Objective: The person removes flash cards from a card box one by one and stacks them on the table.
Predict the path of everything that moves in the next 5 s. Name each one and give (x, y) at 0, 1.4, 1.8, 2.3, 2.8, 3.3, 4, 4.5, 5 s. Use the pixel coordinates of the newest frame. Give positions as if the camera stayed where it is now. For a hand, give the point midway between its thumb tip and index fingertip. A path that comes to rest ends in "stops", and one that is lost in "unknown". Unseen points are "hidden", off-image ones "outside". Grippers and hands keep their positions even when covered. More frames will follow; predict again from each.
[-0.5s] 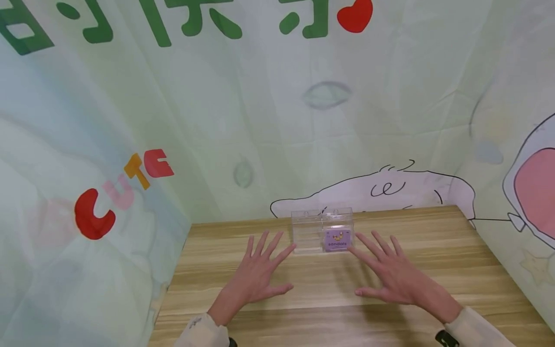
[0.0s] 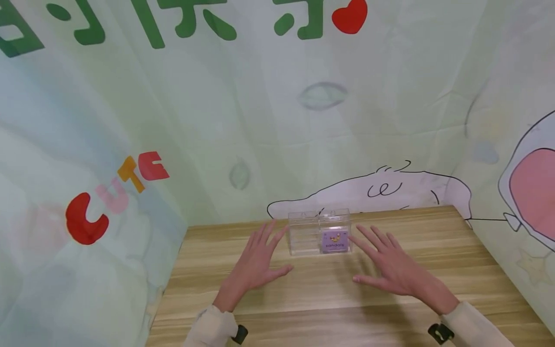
left hand: (279, 244) (283, 233) (286, 232) stops
right hand: (340, 255) (339, 235) stops

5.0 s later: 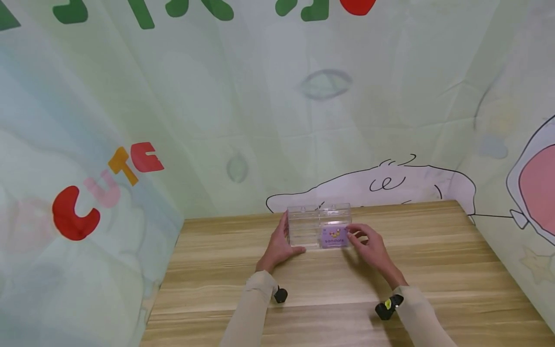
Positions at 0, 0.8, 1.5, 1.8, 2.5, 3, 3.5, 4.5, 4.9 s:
purple sandals flash card: (335, 236) (335, 236) (336, 238) (335, 235) (347, 244) (351, 258) (350, 269) (349, 273) (349, 273)
right hand: (336, 231) (335, 231) (334, 232) (336, 228) (345, 231) (347, 243) (347, 254) (342, 262) (342, 262)

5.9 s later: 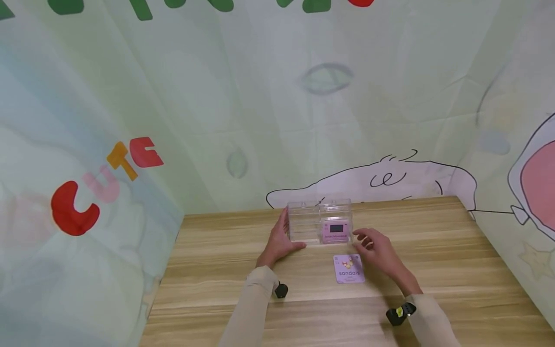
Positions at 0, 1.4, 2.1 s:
right hand: (342, 239) (335, 229) (331, 229)

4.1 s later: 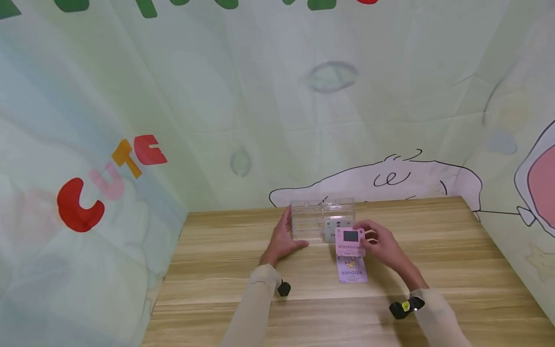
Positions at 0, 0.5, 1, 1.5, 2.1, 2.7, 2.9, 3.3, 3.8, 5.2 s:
pink blackboard flash card: (350, 242) (351, 258) (352, 264) stops
right hand: (345, 233) (346, 247) (346, 253) (344, 256) (341, 258) (341, 259) (340, 259) (341, 259) (342, 243) (339, 227)

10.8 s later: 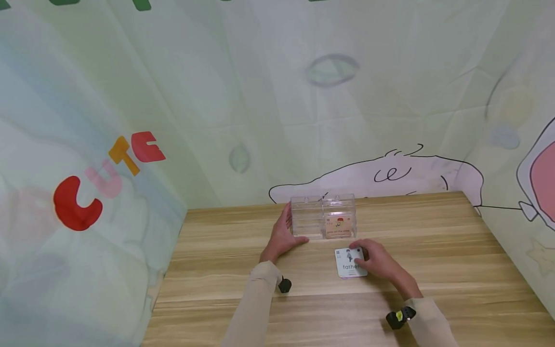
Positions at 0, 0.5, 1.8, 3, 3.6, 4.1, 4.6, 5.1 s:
right hand: (340, 253) (340, 254) (340, 248) (338, 223) stops

